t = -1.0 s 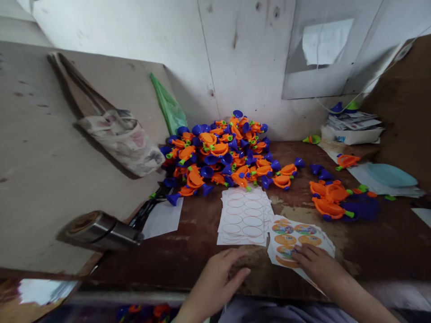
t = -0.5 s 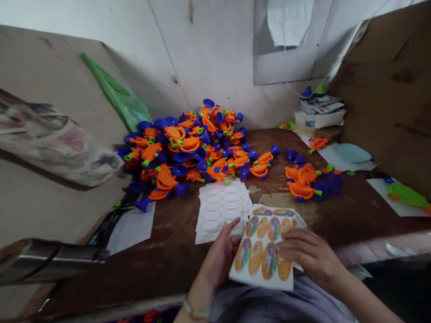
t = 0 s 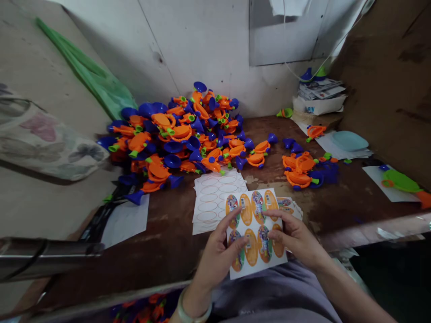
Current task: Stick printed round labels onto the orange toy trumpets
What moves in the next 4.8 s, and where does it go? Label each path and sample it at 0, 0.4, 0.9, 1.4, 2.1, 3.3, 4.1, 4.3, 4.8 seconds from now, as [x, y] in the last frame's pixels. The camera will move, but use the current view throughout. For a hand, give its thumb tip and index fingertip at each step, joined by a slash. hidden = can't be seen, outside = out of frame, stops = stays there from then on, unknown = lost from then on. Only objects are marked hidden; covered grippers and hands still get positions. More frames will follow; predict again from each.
printed oval sticker sheet: [255, 231] [252, 231] [242, 221] [243, 244] [239, 227] [233, 185] stops
orange toy trumpet with blue bell: [213, 161] [213, 161] [213, 161] [213, 161] [213, 161] [210, 162] [226, 214] [229, 209] [244, 227]
orange oval sticker: hidden hidden hidden hidden hidden [244, 220] [243, 205] [249, 206] [257, 213]
cartoon-printed oval sticker: [236, 250] [231, 243] hidden hidden [230, 196] [253, 192] [243, 167] [237, 165] [256, 159]
left hand: [249, 236]/[243, 211] [237, 237]/[236, 227] [240, 232]/[240, 227] [240, 236]/[237, 234] [234, 214]/[225, 209] [207, 167]/[214, 159] [247, 231]/[228, 190] [234, 217]/[242, 202] [252, 236]/[252, 223]
right hand: [265, 233]/[260, 214] [263, 226]/[256, 219] [243, 229]/[239, 219] [249, 228]/[234, 225] [242, 218]/[235, 195] [257, 212]/[261, 190] [235, 196]/[250, 169] [242, 202]/[250, 170] [254, 203]/[264, 165]

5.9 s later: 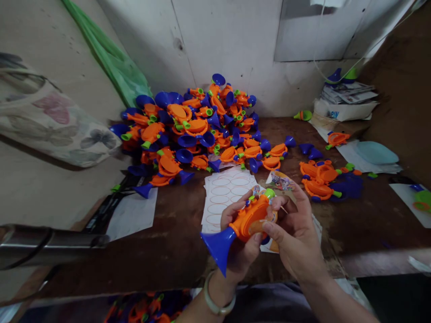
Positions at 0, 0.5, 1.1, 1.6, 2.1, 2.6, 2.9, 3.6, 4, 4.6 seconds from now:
orange toy trumpet with blue bell: [251, 220] [251, 217] [251, 216] [253, 219] [253, 221] [267, 199] [249, 215] [254, 212] [252, 212] [251, 216]
orange oval sticker: [259, 225] [260, 224] [260, 223] [258, 225] [256, 225] [260, 206] hidden hidden hidden hidden
cartoon-printed oval sticker: [280, 181] [280, 181] [280, 183] [291, 185] [290, 180] [296, 170] [286, 184] [264, 215] [262, 217] [254, 223]
left hand: [264, 232]/[244, 207] [260, 230]/[245, 207] [256, 228]/[245, 206] [254, 233]/[242, 207] [252, 233]/[240, 209] [245, 219]/[245, 203] [256, 230]/[240, 200] [257, 231]/[244, 199] [252, 227]/[244, 200] [250, 233]/[241, 207]
right hand: [260, 221]/[285, 184] [259, 221]/[285, 185] [258, 220]/[283, 185] [269, 211]/[300, 189] [267, 207]/[269, 208] [274, 197]/[297, 175] [249, 252]/[252, 212] [257, 218]/[268, 209] [255, 220]/[266, 211] [263, 214]/[263, 211]

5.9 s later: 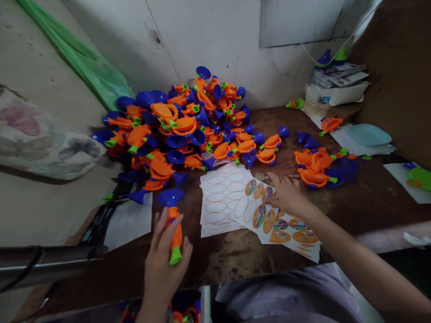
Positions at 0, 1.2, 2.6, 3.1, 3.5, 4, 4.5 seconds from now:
printed oval sticker sheet: [255, 206] [233, 225] [227, 212] [235, 205] [232, 194] [226, 187] [226, 187]
orange toy trumpet with blue bell: [174, 229] [161, 244] stops
orange toy trumpet with blue bell: [222, 152] [222, 152] [222, 152] [222, 152] [222, 152] [220, 150] [258, 212]
orange oval sticker: [269, 221] [255, 233] [252, 226] [253, 225] [242, 236] [244, 219] [269, 159]
cartoon-printed oval sticker: [259, 216] [244, 231] [254, 205] [256, 210] [257, 248] [269, 183] [293, 156]
cartoon-printed oval sticker: hidden hidden [218, 184] [225, 175] [224, 173] [229, 173] [229, 173]
orange oval sticker: hidden hidden [230, 189] [237, 179] [233, 176] stops
left hand: [188, 239]/[184, 217] [232, 223]/[241, 206] [229, 209]/[225, 194] [231, 206]/[224, 198] [229, 194]/[224, 187] [214, 165]/[209, 153] [228, 218]/[204, 197]
right hand: [263, 198]/[265, 175] [251, 210]/[249, 211] [262, 212]/[258, 208] [267, 215]/[256, 222] [259, 239]/[256, 252] [267, 221]/[285, 190] [269, 189]/[297, 162]

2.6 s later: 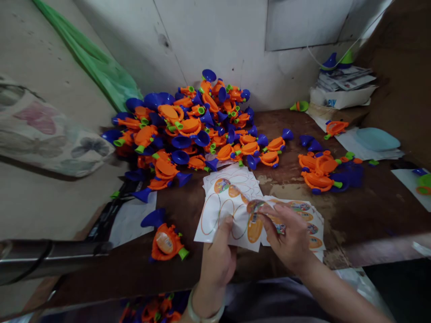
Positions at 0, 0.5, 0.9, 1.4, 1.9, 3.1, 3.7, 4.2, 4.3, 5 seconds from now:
printed oval sticker sheet: [230, 214] [237, 207] [235, 195] [227, 190] stops
orange toy trumpet with blue bell: [224, 153] [224, 153] [224, 153] [224, 152] [261, 215] [247, 216] [248, 214] [250, 217] [250, 217] [259, 208]
orange oval sticker: [255, 229] [255, 227] [244, 238] [247, 221] [272, 162] [257, 216] [259, 215] [256, 221] [255, 221] [259, 212]
cartoon-printed oval sticker: [257, 207] [259, 212] [259, 252] [273, 186] [297, 159] [296, 161] [294, 164] [297, 164] [296, 164] [293, 156]
cartoon-printed oval sticker: [222, 186] [230, 177] [227, 175] [232, 175] stops
orange oval sticker: [234, 191] [241, 182] [237, 179] stops
left hand: [231, 211]/[228, 195] [234, 208]/[227, 199] [232, 196]/[227, 188] [218, 167]/[213, 154] [231, 220]/[208, 198] [255, 231]/[237, 204] [249, 222]/[235, 205] [251, 229]/[236, 211] [251, 230]/[235, 211] [246, 220]/[248, 202]
right hand: [264, 215]/[261, 211] [270, 219]/[259, 224] [261, 243]/[258, 255] [269, 224]/[288, 194] [272, 192]/[301, 166] [261, 213]/[303, 173] [264, 211]/[302, 175] [266, 205]/[268, 204] [266, 203]/[267, 206] [274, 192]/[302, 161]

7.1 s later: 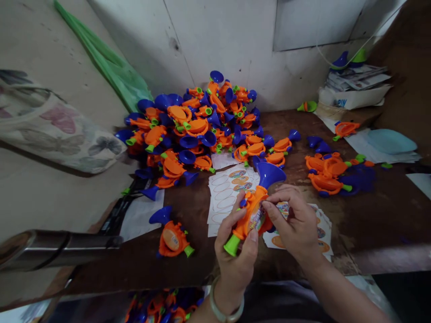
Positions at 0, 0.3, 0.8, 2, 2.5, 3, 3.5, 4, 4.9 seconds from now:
printed oval sticker sheet: [231, 188] [231, 188] [231, 188] [228, 198] [231, 209] [236, 228] [245, 266] [251, 231] [247, 238]
orange toy trumpet with blue bell: [251, 213] [249, 213] [170, 218] [169, 222] stops
cartoon-printed oval sticker: [256, 219] [255, 220] hidden [171, 221] stops
cartoon-printed oval sticker: [238, 174] [238, 174] [238, 174] [233, 182] hidden hidden hidden hidden hidden
orange oval sticker: [240, 180] [240, 180] [240, 180] [237, 186] hidden hidden hidden hidden [256, 223]
left hand: [251, 229]/[244, 213] [251, 228]/[243, 213] [191, 232]/[193, 215] [251, 225]/[244, 201] unknown
right hand: [266, 200]/[266, 205] [262, 199]/[264, 200] [269, 197]/[270, 182] [263, 188]/[250, 186] unknown

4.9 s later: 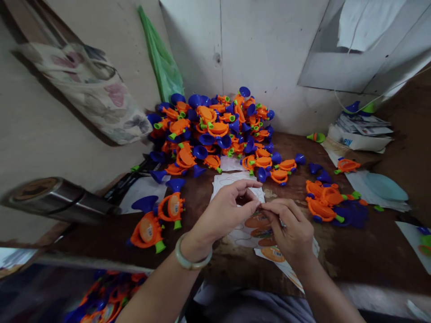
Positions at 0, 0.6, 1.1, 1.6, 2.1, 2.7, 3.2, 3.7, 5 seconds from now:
printed oval sticker sheet: [255, 224] [248, 221] [250, 222] [249, 233] [260, 228] [249, 210] stops
orange toy trumpet with blue bell: [185, 156] [185, 156] [185, 156] [185, 156] [185, 156] [185, 152] [224, 186] [258, 213] [261, 215]
cartoon-printed oval sticker: hidden hidden [263, 183] [268, 199] [272, 208] [277, 220] [301, 185] [290, 182] [296, 205]
orange oval sticker: [257, 222] [253, 220] [251, 218] [254, 227] [268, 236] [251, 232] [270, 223] [261, 224] [260, 224]
left hand: [261, 204]/[264, 190] [258, 200]/[257, 186] [256, 194]/[252, 182] [265, 206]/[265, 197] [257, 193]/[263, 186] [196, 164]/[203, 161] [217, 187]/[213, 171] [259, 246]/[246, 207] [255, 229]/[248, 212]
right hand: [269, 208]/[258, 208] [264, 218]/[252, 218] [265, 217]/[275, 193] [266, 220]/[267, 214] [270, 237]/[267, 243] [271, 239]/[274, 231] [281, 214]/[308, 194] [266, 217]/[299, 194] [268, 215]/[294, 204]

